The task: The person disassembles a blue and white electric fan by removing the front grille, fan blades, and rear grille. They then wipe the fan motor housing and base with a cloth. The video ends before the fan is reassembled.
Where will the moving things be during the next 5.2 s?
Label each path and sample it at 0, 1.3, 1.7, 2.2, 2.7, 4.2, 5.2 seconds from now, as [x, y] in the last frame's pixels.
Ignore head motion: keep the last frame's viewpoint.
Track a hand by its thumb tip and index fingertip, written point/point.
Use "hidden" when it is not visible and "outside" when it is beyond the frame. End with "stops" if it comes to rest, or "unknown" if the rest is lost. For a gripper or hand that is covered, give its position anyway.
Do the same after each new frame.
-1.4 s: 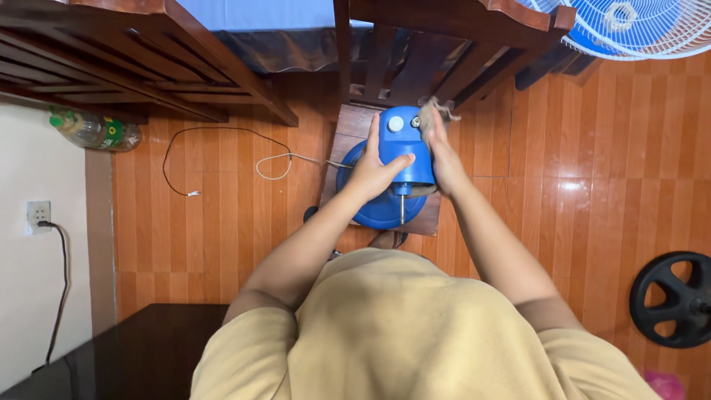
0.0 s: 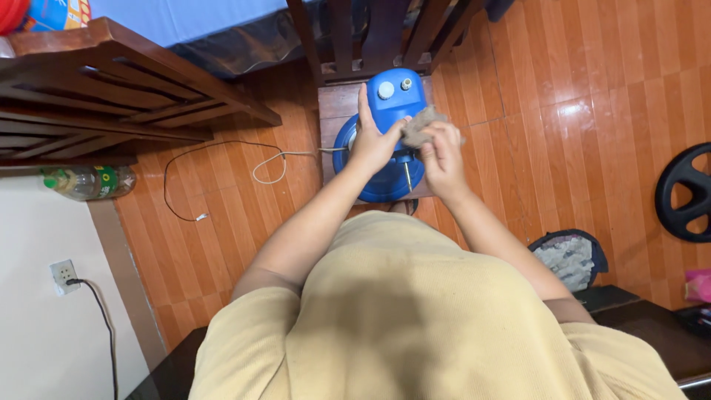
blue fan body with motor and base: [393, 124] [398, 137] [387, 104] [387, 134] [394, 129] [389, 116] [388, 129]
gray-brown cloth: [422, 127] [345, 87] [332, 68] [362, 82] [368, 80] [329, 132] [369, 103]
left hand: [407, 122]/[358, 84] [354, 74]/[344, 74] [348, 79]/[359, 82] [346, 89]/[356, 94] [356, 98]/[367, 90] [343, 147]/[344, 145] [371, 86]/[366, 85]
right hand: [426, 148]/[425, 138] [369, 44]/[352, 23] [420, 26]/[410, 37] [401, 67]/[397, 76] [407, 85]/[391, 72] [401, 74]/[396, 62] [396, 75]/[392, 68]

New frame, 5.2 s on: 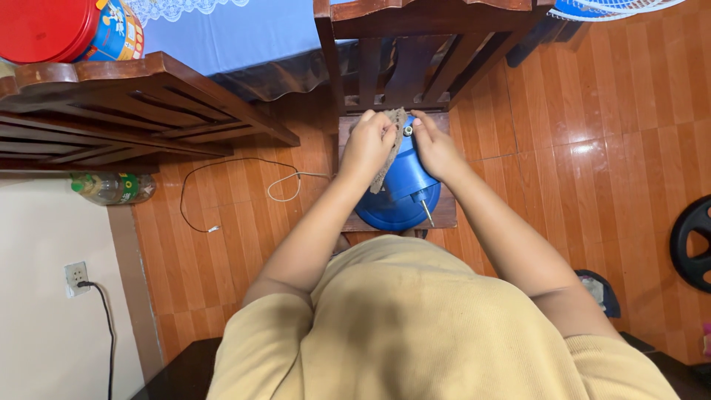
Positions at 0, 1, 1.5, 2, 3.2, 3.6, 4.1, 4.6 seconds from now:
gray-brown cloth: [391, 144] [392, 164] [389, 164] [400, 150] [432, 116] [425, 112] [402, 111] [400, 127]
left hand: [395, 128]/[390, 127] [408, 139]/[406, 120] [419, 120]/[420, 114] [412, 126]/[409, 118] [417, 156]/[373, 112] [417, 153]/[375, 111] [415, 160]/[379, 115] [413, 161]/[377, 119]
right hand: [420, 121]/[415, 112] [413, 120]/[413, 106] [425, 114]/[413, 107] [437, 107]/[416, 106] [422, 129]/[420, 120] [421, 142]/[418, 134] [413, 111]/[408, 112] [410, 115]/[401, 118]

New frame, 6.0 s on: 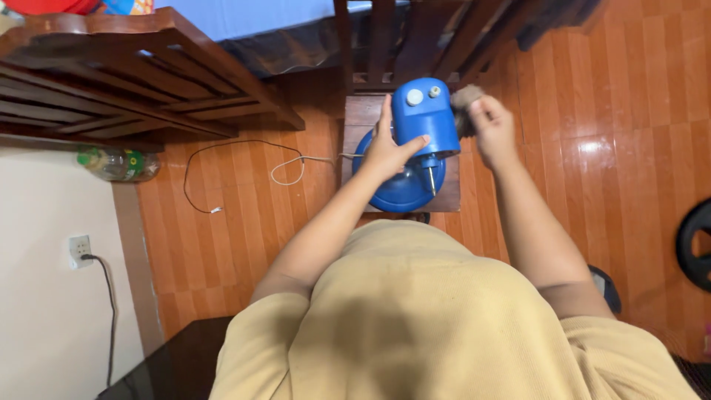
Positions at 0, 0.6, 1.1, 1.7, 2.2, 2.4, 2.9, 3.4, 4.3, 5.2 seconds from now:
blue fan body with motor and base: [422, 129] [413, 135] [403, 132] [405, 137] [418, 173] [396, 130] [413, 124] [414, 125] [406, 133] [399, 129]
gray-brown cloth: [465, 108] [445, 137] [428, 127] [455, 143] [380, 139] [294, 125] [386, 118] [388, 105] [400, 82] [382, 93]
left hand: [421, 145]/[380, 101] [416, 134]/[370, 98] [406, 133]/[367, 100] [392, 128]/[364, 97] [375, 127]/[364, 121] [294, 112]/[297, 127] [410, 144]/[394, 138] [404, 127]/[397, 124] [393, 90]/[391, 99] [362, 86]/[375, 97]
right hand: [472, 107]/[462, 105] [443, 112]/[423, 101] [432, 128]/[424, 110] [469, 131]/[457, 119] [409, 119]/[397, 91] [385, 146]/[418, 85] [418, 166]/[432, 98] [414, 159]/[437, 91] [419, 167]/[424, 97] [390, 169]/[429, 99]

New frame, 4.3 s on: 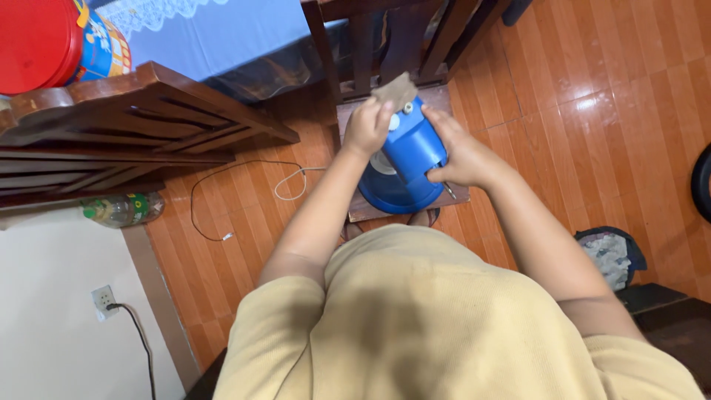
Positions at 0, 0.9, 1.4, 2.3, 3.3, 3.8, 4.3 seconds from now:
blue fan body with motor and base: [411, 147] [403, 143] [410, 141] [439, 134] [434, 151] [448, 130] [449, 143]
gray-brown cloth: [396, 92] [378, 105] [370, 154] [380, 139] [402, 104] [389, 214] [474, 200]
left hand: [390, 104]/[389, 110] [357, 102]/[371, 109] [376, 109]/[383, 111] [381, 160]/[386, 152] [400, 121]/[411, 120] [404, 193]/[417, 190] [447, 158]/[437, 107]
right hand: [431, 180]/[424, 108] [400, 185]/[429, 107] [393, 186]/[396, 166] [452, 201]/[457, 199] [437, 176]/[439, 113] [422, 208]/[432, 177] [495, 188]/[489, 172]

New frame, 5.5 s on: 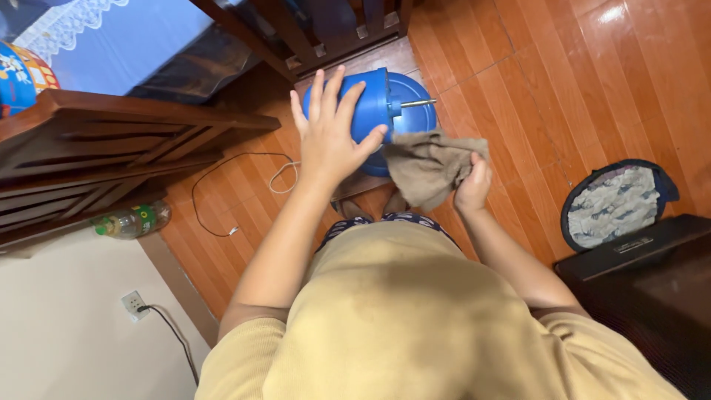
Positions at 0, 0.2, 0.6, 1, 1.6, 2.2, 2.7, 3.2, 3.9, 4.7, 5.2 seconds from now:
blue fan body with motor and base: [369, 107] [369, 104] [373, 105] [375, 105] [380, 103] [363, 110] [316, 141] [307, 153] [320, 162] [323, 158] [324, 154]
gray-brown cloth: [431, 164] [419, 149] [390, 161] [389, 164] [417, 147] [403, 125] [353, 146] [306, 101] [312, 106] [334, 122] [354, 137]
left hand: [382, 129]/[359, 82] [383, 117]/[361, 75] [367, 105]/[363, 77] [371, 106]/[371, 78] [397, 132]/[380, 79] [346, 156]/[337, 83] [317, 170]/[276, 122] [317, 182]/[278, 135] [324, 189]/[294, 138] stops
right hand: [475, 151]/[458, 140] [415, 174]/[405, 145] [386, 177]/[384, 143] [390, 180]/[386, 149] [442, 148]/[425, 138] [418, 125]/[397, 112] [365, 161]/[353, 149] [324, 142]/[319, 140] [320, 144]/[327, 122] [326, 146]/[340, 116] [358, 149]/[361, 130]

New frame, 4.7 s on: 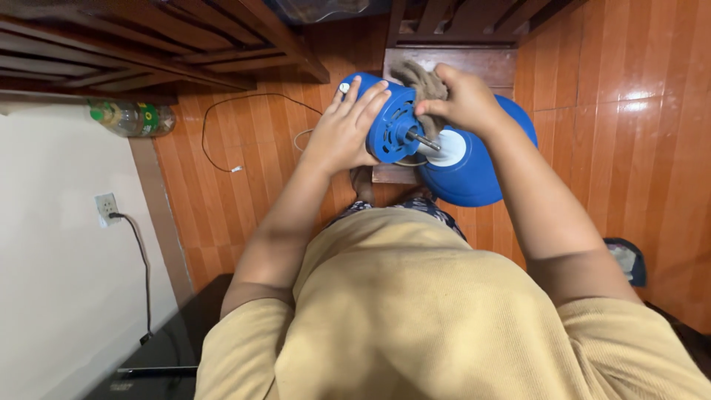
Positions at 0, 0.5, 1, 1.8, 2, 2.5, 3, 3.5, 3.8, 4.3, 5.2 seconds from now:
blue fan body with motor and base: [396, 122] [398, 118] [396, 116] [405, 117] [401, 121] [400, 121] [402, 120] [397, 102] [398, 95] [397, 104] [402, 97]
gray-brown cloth: [423, 89] [429, 113] [430, 111] [460, 96] [426, 100] [425, 83] [413, 60] [406, 164] [389, 145] [398, 149] [397, 132]
left hand: [388, 153]/[386, 87] [388, 155]/[380, 88] [389, 154]/[378, 87] [390, 158]/[384, 87] [390, 159]/[386, 88] [395, 161]/[389, 90] [396, 158]/[391, 88] [390, 138]/[370, 72] [367, 110]/[374, 75] [385, 121]/[375, 75] [382, 124]/[378, 78]
right hand: [407, 110]/[431, 84] [429, 125]/[438, 108] [414, 150]/[413, 139] [451, 110]/[450, 101] [426, 101]/[424, 96] [425, 96]/[422, 86] [418, 86]/[413, 71] [406, 181]/[405, 159] [386, 169]/[392, 150] [389, 170]/[398, 139] [393, 144]/[403, 128]

